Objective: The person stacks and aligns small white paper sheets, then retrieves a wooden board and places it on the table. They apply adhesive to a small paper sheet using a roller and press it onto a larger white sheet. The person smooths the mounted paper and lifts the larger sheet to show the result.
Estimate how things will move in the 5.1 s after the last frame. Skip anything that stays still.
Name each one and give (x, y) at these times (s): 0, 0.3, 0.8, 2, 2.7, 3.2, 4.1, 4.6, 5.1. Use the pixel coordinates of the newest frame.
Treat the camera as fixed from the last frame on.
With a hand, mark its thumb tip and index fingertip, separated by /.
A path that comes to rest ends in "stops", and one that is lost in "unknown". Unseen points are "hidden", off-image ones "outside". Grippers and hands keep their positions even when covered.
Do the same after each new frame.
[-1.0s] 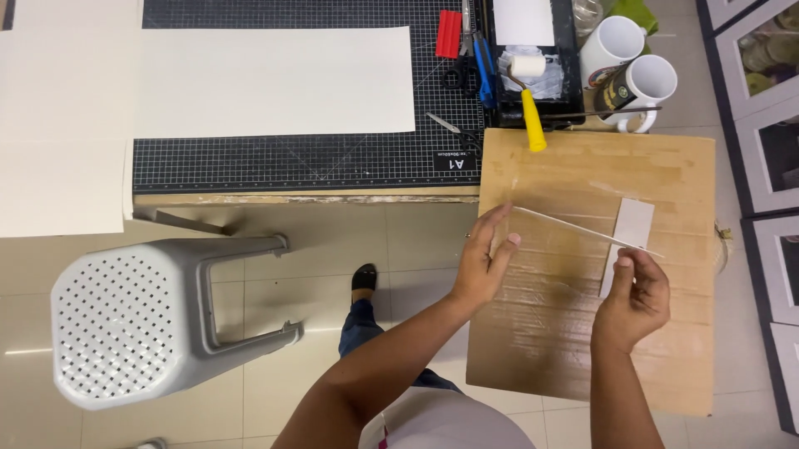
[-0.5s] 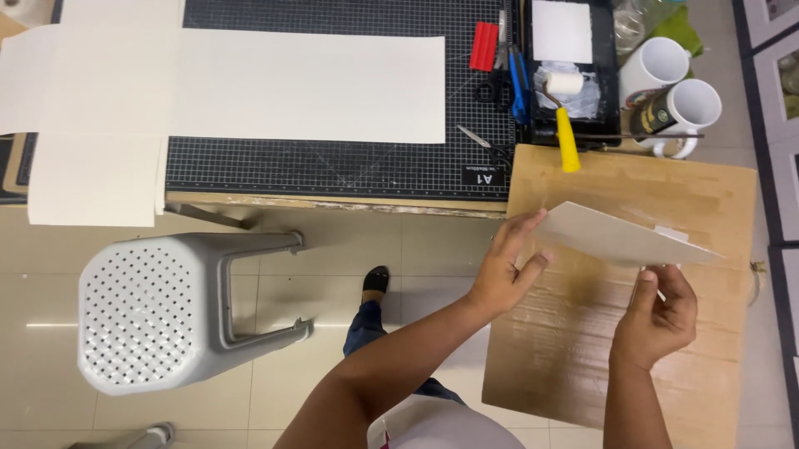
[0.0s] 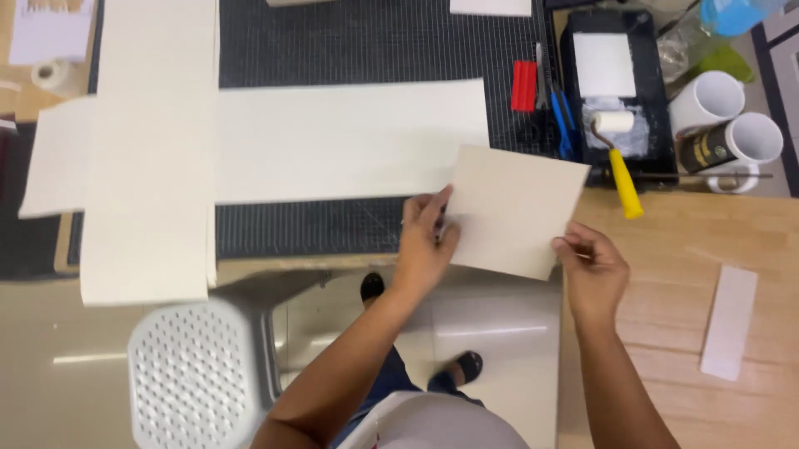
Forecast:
square grey cardboard panel: (513, 211) (438, 155) (435, 142) stops
left hand: (453, 233)/(449, 194) (386, 161)/(386, 138) (384, 154)/(387, 138) (385, 155)/(386, 140) (385, 154)/(387, 139) (386, 155)/(385, 140) (386, 157)/(384, 128) (432, 146)/(422, 110) (426, 177)/(422, 132)
right hand: (554, 244)/(572, 226) (483, 172)/(492, 156) (475, 152)/(480, 137) (478, 154)/(480, 138) (478, 154)/(479, 139) (478, 155)/(480, 139) (479, 151)/(487, 136) (447, 129)/(452, 103) (443, 131)/(455, 98)

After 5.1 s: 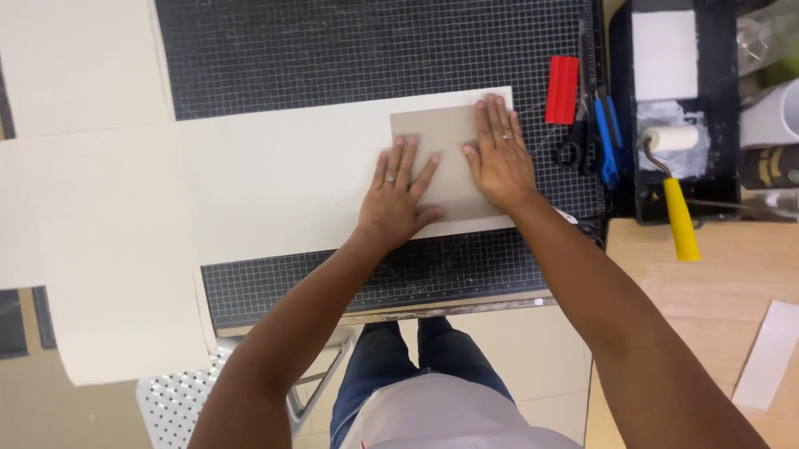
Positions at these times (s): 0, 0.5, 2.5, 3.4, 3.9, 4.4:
square grey cardboard panel: (449, 165) (449, 165) (449, 165) (428, 209) (337, 227) (225, 250)
narrow cardboard strip: (768, 353) (768, 353) (645, 232) (421, 118) (327, 287) (302, 244)
long white paper sheet: (237, 187) (237, 187) (277, 179) (188, 152) (234, 124) (305, 81)
left hand: (445, 211)/(436, 155) (444, 216)/(438, 159) (12, 260)/outside outside unknown
right hand: (461, 148)/(475, 106) (558, 272)/(564, 274) (624, 308)/(666, 244) (444, 167)/(472, 94) (333, 327)/(364, 253) (318, 299)/(342, 212)

